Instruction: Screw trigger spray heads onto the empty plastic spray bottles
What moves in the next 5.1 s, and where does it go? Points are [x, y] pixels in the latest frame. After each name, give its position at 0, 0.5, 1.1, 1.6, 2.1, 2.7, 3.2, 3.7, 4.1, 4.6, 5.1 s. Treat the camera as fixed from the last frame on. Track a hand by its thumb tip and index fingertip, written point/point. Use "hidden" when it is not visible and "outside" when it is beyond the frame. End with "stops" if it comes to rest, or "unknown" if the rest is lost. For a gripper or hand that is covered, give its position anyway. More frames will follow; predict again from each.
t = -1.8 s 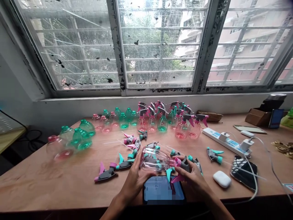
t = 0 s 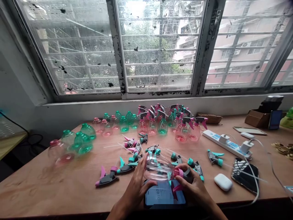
pink and grey trigger spray head: [184, 176] [183, 176] [183, 175] [183, 176] [183, 177] [183, 176] [184, 175] [184, 175] [184, 175] [181, 173] [179, 171]
left hand: [155, 182]/[147, 156] [157, 183]/[147, 156] [154, 180]/[146, 157] [155, 181]/[146, 156] [158, 189]/[145, 156] [157, 186]/[147, 156] [155, 182]/[148, 156] [153, 178]/[148, 157] [156, 181]/[148, 156] [153, 177]/[145, 154] [153, 178]/[143, 155]
right hand: [176, 176]/[176, 171] [176, 176]/[177, 172] [177, 174]/[177, 172] [177, 176]/[176, 172] [176, 177]/[176, 173] [176, 176]/[176, 172] [177, 174]/[177, 172] [177, 176]/[177, 173] [177, 175]/[176, 171] [173, 172]/[172, 169] [172, 170]/[171, 166]

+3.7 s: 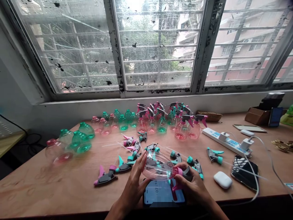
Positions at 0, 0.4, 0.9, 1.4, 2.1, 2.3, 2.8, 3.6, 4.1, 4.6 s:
pink and grey trigger spray head: [183, 174] [183, 174] [180, 171] [178, 170] [183, 174] stops
left hand: [151, 177]/[146, 156] [154, 181]/[146, 155] [152, 177]/[143, 153] [151, 177]/[141, 154] [154, 180]/[144, 155] [156, 186]/[145, 155] [155, 185]/[144, 154] [154, 181]/[144, 155] [154, 182]/[144, 155] [156, 186]/[144, 154]
right hand: [176, 175]/[176, 171] [176, 174]/[175, 170] [172, 171]/[171, 168] [171, 169]/[170, 165] [177, 172]/[176, 170] [175, 172]/[175, 170] [174, 176]/[174, 171] stops

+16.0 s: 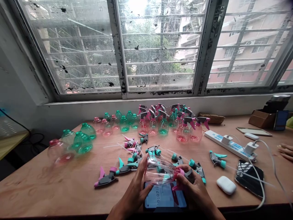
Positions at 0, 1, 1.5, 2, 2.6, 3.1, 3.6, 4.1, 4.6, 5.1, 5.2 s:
clear pink plastic bottle: [159, 170] [160, 169] [160, 169] [160, 169] [159, 170] [159, 171] [161, 171] [161, 170] [160, 178] [166, 131] [168, 128]
pink and grey trigger spray head: [185, 177] [186, 178] [186, 176] [186, 178] [185, 179] [185, 179] [187, 179] [188, 179] [187, 183] [185, 131] [182, 124]
left hand: [154, 182]/[147, 157] [151, 179]/[148, 158] [152, 180]/[148, 159] [151, 180]/[148, 162] [152, 186]/[149, 167] [153, 184]/[150, 167] [150, 179]/[151, 167] [152, 182]/[151, 167] [156, 196]/[149, 172] [153, 180]/[142, 156] [153, 180]/[143, 156]
right hand: [178, 174]/[177, 172] [179, 175]/[177, 174] [178, 174]/[178, 172] [178, 175]/[177, 175] [178, 177]/[176, 176] [178, 175]/[177, 177] [181, 174]/[179, 180] [181, 174]/[179, 180] [179, 180]/[177, 184] [178, 136]/[183, 133] [176, 130]/[181, 127]

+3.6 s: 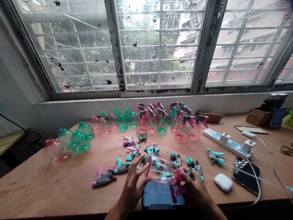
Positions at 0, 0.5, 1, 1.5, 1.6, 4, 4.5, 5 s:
clear pink plastic bottle: [160, 169] [160, 168] [158, 176] [164, 130] [167, 127] [167, 135] stops
pink and grey trigger spray head: [185, 177] [186, 177] [186, 182] [184, 130] [181, 123] [170, 121] stops
left hand: [148, 178]/[149, 166] [150, 181]/[150, 166] [154, 195]/[147, 171] [152, 179]/[140, 155] [152, 179]/[142, 155] [110, 145]/[104, 135] [89, 139]/[73, 132] [94, 139]/[78, 133]
right hand: [179, 172]/[177, 179] [179, 172]/[177, 178] [178, 178]/[175, 183] [176, 135]/[181, 131] [175, 129]/[179, 126] unknown

